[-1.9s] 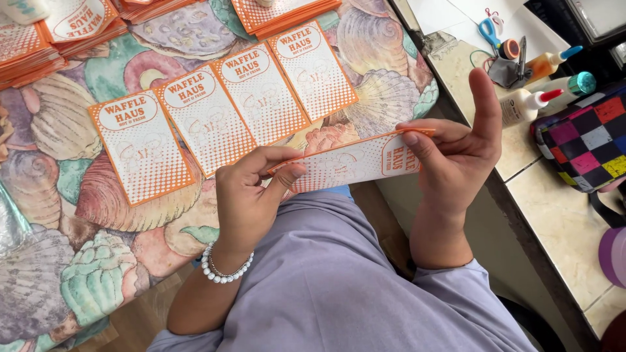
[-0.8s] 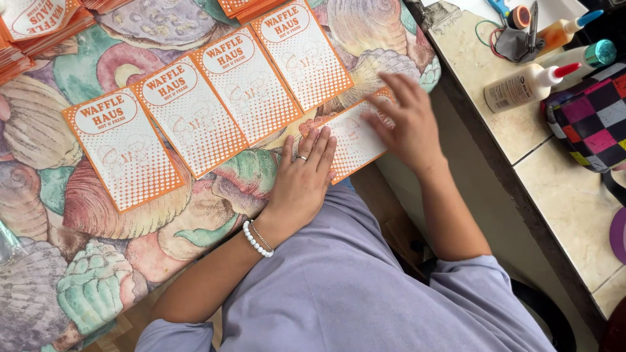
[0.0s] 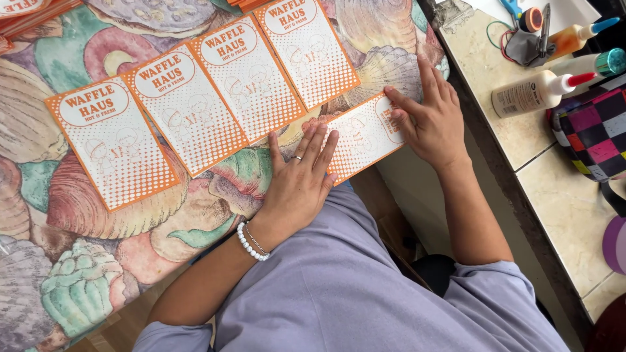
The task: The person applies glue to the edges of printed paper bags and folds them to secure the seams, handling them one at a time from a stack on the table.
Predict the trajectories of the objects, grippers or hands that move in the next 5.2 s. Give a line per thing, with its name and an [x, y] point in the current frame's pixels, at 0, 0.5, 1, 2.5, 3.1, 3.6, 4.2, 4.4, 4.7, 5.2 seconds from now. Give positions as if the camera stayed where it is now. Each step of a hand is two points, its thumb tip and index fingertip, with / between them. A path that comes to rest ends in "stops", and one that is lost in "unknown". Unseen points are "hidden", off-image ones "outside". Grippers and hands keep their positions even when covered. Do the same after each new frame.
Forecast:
orange and white Waffle Haus paper bag: [362, 137] [371, 140] [390, 68] [347, 9] stops
orange and white Waffle Haus paper bag: [306, 51] [306, 51] [306, 51] [304, 50] [346, 47] [355, 68] stops
white glue bottle with red nozzle: [527, 95] [527, 95] [527, 95] [527, 95] [527, 95] [527, 95] [525, 93] [527, 88] [549, 106] [414, 121]
left hand: [339, 174]/[338, 132] [357, 173]/[347, 131] [332, 106]/[321, 94] [262, 65]/[273, 55] [305, 102]/[312, 76] [316, 118]/[318, 90] [322, 126]/[321, 98] [321, 127]/[320, 97] [322, 126]/[320, 97] [326, 136]/[321, 96]
right hand: [394, 110]/[388, 88] [375, 165]/[374, 154] [406, 74]/[415, 32] [313, 110]/[297, 96] [428, 64]/[421, 43] [432, 85]/[433, 68] [497, 100]/[541, 99] [501, 97]/[524, 100] [538, 115]/[558, 118] [381, 125]/[411, 104]

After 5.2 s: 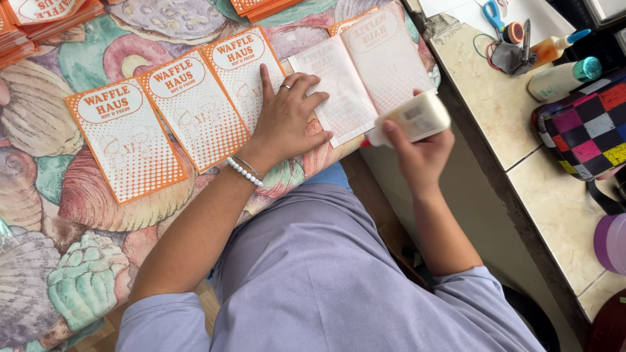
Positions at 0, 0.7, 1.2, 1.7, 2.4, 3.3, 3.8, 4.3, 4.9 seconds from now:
orange and white Waffle Haus paper bag: [359, 76] [357, 77] [357, 74] [356, 75] [357, 74] [359, 73] [358, 77] [366, 84] [363, 95]
white glue bottle with red nozzle: [412, 120] [391, 122] [396, 120] [399, 119] [402, 118] [410, 116] [447, 114] [499, 133] [490, 125]
left hand: [330, 136]/[325, 99] [330, 140]/[325, 100] [331, 139]/[325, 100] [330, 140]/[325, 101] [330, 139]/[325, 101] [330, 138]/[325, 101] [331, 139]/[326, 91] [360, 59]/[357, 22] [344, 49]/[356, 14]
right hand: [382, 124]/[409, 104] [373, 118]/[377, 128] [378, 114]/[382, 128] [381, 113]/[386, 121] [386, 110]/[390, 117] [394, 108]/[397, 115] [436, 103]/[445, 108] [500, 122]/[490, 136] [493, 116]/[483, 123]

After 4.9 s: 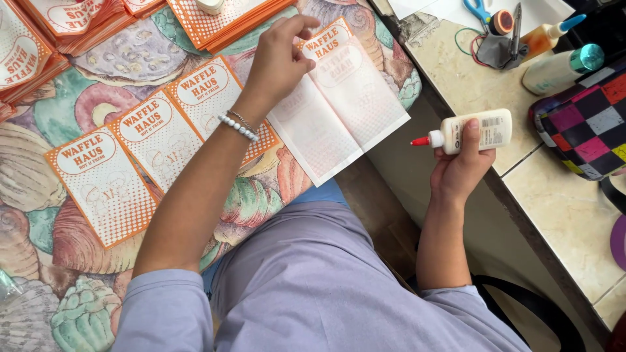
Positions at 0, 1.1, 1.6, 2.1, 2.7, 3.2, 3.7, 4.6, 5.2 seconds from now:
orange and white Waffle Haus paper bag: [337, 110] [309, 101] [306, 115] [300, 111] stops
white glue bottle with red nozzle: [473, 132] [445, 121] [352, 164] [327, 164] [330, 169] [341, 160] [348, 155] [367, 146] [404, 119]
left hand: [312, 66]/[318, 29] [273, 122]/[285, 122] [292, 156]/[278, 128] [291, 173]/[271, 130] [290, 184]/[269, 130] stops
right hand: [475, 122]/[467, 129] [438, 112]/[442, 117] [331, 162]/[345, 160] [312, 165]/[323, 161] [317, 167]/[328, 163] [327, 154]/[339, 158] [335, 148]/[349, 153] [358, 139]/[380, 142] [395, 108]/[404, 112]

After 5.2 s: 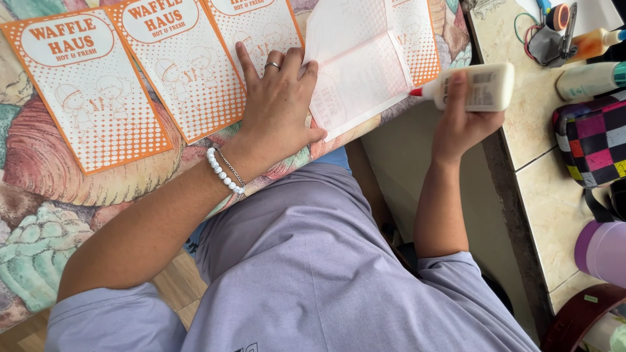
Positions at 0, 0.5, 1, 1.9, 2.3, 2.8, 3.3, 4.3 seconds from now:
orange and white Waffle Haus paper bag: [352, 53] [355, 52] [385, 93] [390, 95] [391, 123] [390, 140] [381, 150] [333, 125]
white glue bottle with red nozzle: [471, 89] [501, 90] [561, 123] [560, 89] stops
left hand: [323, 137]/[310, 69] [324, 138]/[320, 68] [349, 166]/[342, 118] [373, 88]/[377, 78] [363, 118]/[352, 117] [373, 119]/[366, 95] [358, 111]/[356, 98] [284, 92]/[299, 95]
right hand: [458, 76]/[462, 83] [501, 77]/[490, 83] [563, 118]/[573, 112] [539, 82]/[577, 82] [565, 111]/outside [417, 121]/[523, 61] [432, 111]/[540, 53] [381, 81]/[381, 82]

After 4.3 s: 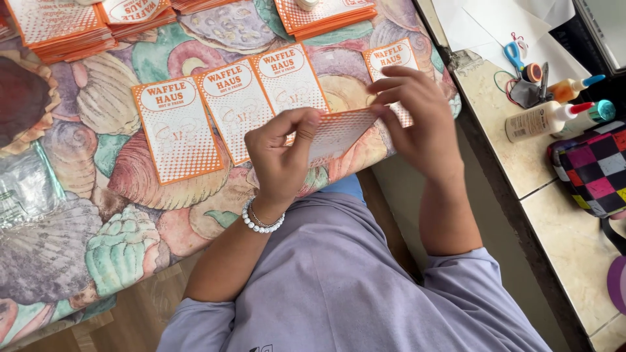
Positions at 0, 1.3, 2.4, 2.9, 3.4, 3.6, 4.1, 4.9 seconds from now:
orange and white Waffle Haus paper bag: [340, 135] [359, 137] [346, 168] [343, 170] [346, 168] [352, 160] [398, 88] [400, 80]
left hand: [306, 112]/[316, 114] [304, 118]/[301, 114] [328, 200]/[326, 164] [327, 205]/[325, 166] [325, 205]/[321, 165] [332, 208]/[328, 167] [301, 165]/[302, 133] [278, 147]/[277, 131]
right hand: [373, 104]/[373, 106] [410, 110]/[453, 71] [358, 141]/[357, 129] [361, 154]/[351, 132] [390, 176]/[388, 173] [357, 196]/[360, 188] [431, 103]/[429, 77] [296, 137]/[285, 134]

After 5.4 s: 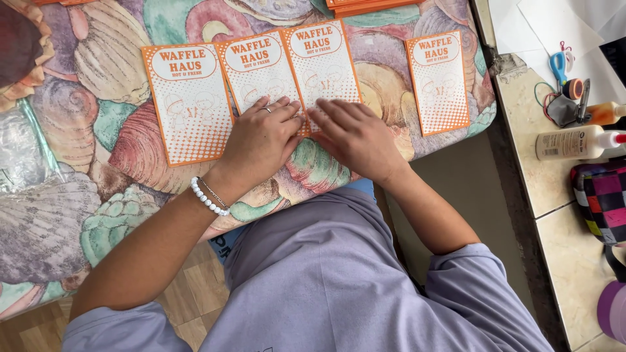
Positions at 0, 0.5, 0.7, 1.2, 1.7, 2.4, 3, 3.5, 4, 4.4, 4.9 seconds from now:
orange and white Waffle Haus paper bag: [322, 76] [322, 76] [328, 75] [331, 76] [353, 74] [363, 73] [372, 79] stops
white glue bottle with red nozzle: [571, 144] [571, 144] [571, 144] [571, 144] [571, 144] [571, 144] [571, 144] [570, 141] [573, 129] [556, 115] [392, 138]
left hand: [302, 136]/[303, 119] [297, 136]/[300, 120] [296, 137]/[299, 120] [296, 138]/[298, 120] [315, 120]/[322, 104] [331, 126]/[331, 108] [335, 124]/[347, 99] [330, 128]/[336, 97] [330, 128]/[331, 104] [333, 131]/[336, 104] [334, 134]/[336, 98]
right hand: [317, 130]/[308, 111] [316, 135]/[307, 125] [317, 135]/[304, 129] [317, 129]/[316, 110] [408, 90]/[416, 80] [433, 85]/[450, 64] [540, 128]/[550, 123] [537, 141]/[572, 152] [552, 145]/[570, 151] [580, 116]/[557, 103] [376, 136]/[398, 118]

